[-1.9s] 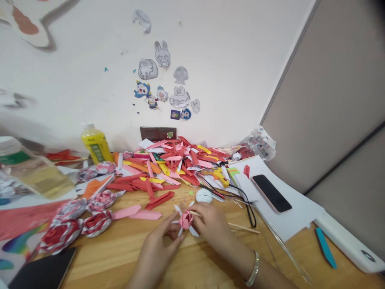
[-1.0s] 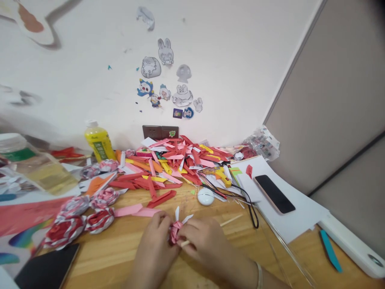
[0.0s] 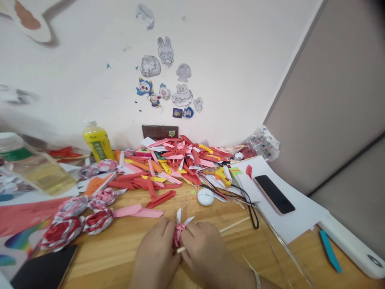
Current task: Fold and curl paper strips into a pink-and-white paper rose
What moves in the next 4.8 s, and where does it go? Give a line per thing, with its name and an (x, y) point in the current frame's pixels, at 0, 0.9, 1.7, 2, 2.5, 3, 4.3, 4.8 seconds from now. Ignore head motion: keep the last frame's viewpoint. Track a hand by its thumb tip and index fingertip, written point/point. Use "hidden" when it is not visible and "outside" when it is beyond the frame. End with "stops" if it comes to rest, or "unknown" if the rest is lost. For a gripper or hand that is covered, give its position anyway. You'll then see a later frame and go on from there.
wooden skewer: (214, 234) (214, 235) (225, 247) (228, 255) (227, 243) (225, 241) (229, 232) (232, 237)
left hand: (171, 242)/(175, 242) (172, 239)/(175, 241) (171, 235)/(174, 233) (170, 235)/(173, 236) (171, 236)/(174, 237) (172, 238)/(174, 241) stops
right hand: (182, 239)/(181, 244) (181, 239)/(182, 245) (181, 234)/(175, 230) (180, 235)/(179, 240) (183, 237)/(178, 243) (183, 238)/(180, 244) (188, 231)/(184, 238) (183, 231)/(181, 239)

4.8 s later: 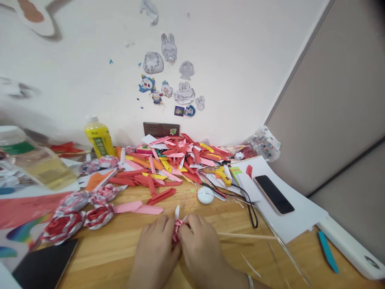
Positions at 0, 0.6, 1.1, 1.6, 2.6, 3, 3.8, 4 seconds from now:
wooden skewer: (231, 235) (232, 249) (234, 249) (234, 251) (215, 234) stops

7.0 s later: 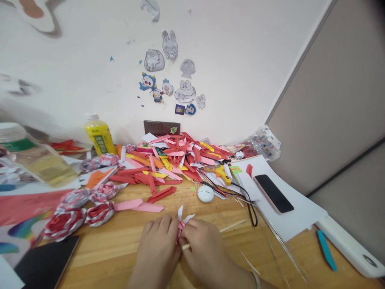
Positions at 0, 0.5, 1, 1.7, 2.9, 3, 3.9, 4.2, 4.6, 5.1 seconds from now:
pink-and-white paper rose: (181, 229) (180, 228) (181, 229) (181, 229) (182, 234) (182, 234) (183, 237) (183, 236) (180, 240) (181, 240)
wooden skewer: (214, 234) (214, 234) (214, 233) (215, 234) (223, 224) stops
left hand: (172, 235)/(177, 235) (171, 234)/(176, 235) (172, 236)/(178, 234) (172, 234)/(177, 234) (183, 247)/(187, 231) (185, 247)/(188, 231) (189, 250)/(186, 235) (189, 252)/(185, 233) (183, 252)/(186, 239) (184, 250)/(183, 238)
right hand: (186, 238)/(182, 245) (184, 240)/(180, 244) (188, 241)/(182, 244) (186, 241)/(182, 247) (191, 231)/(189, 233) (187, 233)/(186, 234) (185, 247)/(185, 239) (186, 245)/(186, 238) (184, 248)/(187, 240) (185, 248)/(186, 240)

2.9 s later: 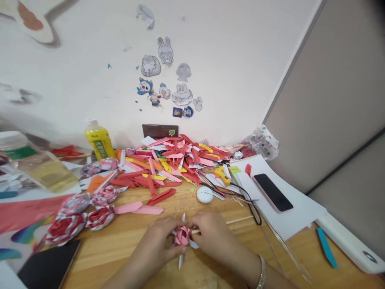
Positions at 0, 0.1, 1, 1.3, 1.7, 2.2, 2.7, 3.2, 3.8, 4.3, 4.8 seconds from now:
pink-and-white paper rose: (182, 236) (182, 236) (183, 239) (183, 238) (181, 242) (181, 242) (181, 244) (181, 244) stops
left hand: (183, 249)/(187, 233) (185, 248)/(188, 232) (189, 251)/(186, 236) (189, 254)/(185, 234) (183, 253)/(186, 241) (184, 252)/(183, 239) (186, 261)/(183, 241) (183, 261)/(182, 242) (187, 267)/(183, 242) (186, 250)/(182, 243) (185, 246)/(182, 240)
right hand: (191, 233)/(189, 234) (187, 235)/(187, 235) (185, 249)/(185, 240) (186, 246)/(186, 239) (184, 250)/(187, 241) (185, 250)/(187, 241) (186, 253)/(188, 244) (186, 253)/(188, 243) (185, 252)/(189, 243) (187, 253)/(189, 243) (189, 237)/(194, 232)

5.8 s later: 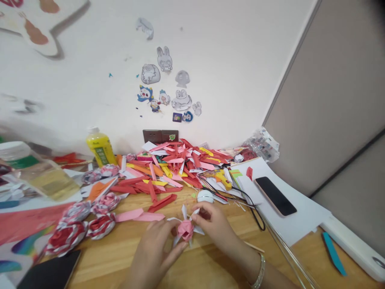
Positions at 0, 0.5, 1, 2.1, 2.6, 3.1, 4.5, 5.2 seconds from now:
pink-and-white paper rose: (186, 230) (186, 248) (190, 250) (190, 247) (192, 250) (191, 250) (191, 251) (190, 256)
left hand: (184, 241)/(182, 228) (182, 233)/(186, 225) (187, 233)/(188, 244) (184, 233)/(183, 231) (185, 235)/(181, 240) (184, 233)/(180, 238) (186, 231)/(180, 244) (186, 246)/(187, 244)
right hand: (193, 217)/(190, 212) (184, 234)/(178, 224) (187, 234)/(184, 229) (188, 233)/(187, 228) (185, 235)/(189, 232) (184, 233)/(190, 229) (187, 235)/(188, 236) (189, 246)/(187, 240)

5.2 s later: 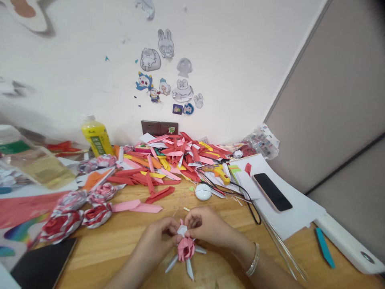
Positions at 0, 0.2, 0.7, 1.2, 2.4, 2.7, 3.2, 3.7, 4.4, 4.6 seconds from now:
pink-and-white paper rose: (186, 246) (185, 245) (184, 244) (186, 245) (183, 244) (183, 239) (184, 233) (183, 234) (181, 233) (180, 238)
left hand: (183, 237)/(183, 235) (184, 232)/(180, 239) (183, 231)/(178, 240) (178, 223)/(181, 218) (184, 221)/(176, 230) (181, 219)/(173, 226) (184, 223)/(183, 220) (180, 228)/(182, 226) (180, 231)/(181, 236) (181, 230)/(182, 240)
right hand: (185, 238)/(183, 232) (182, 234)/(184, 233) (181, 233)/(182, 234) (185, 233)/(180, 235) (189, 230)/(177, 244) (189, 226)/(176, 234) (185, 222)/(182, 214) (183, 222)/(183, 222) (181, 225)/(184, 226) (179, 227)/(186, 232)

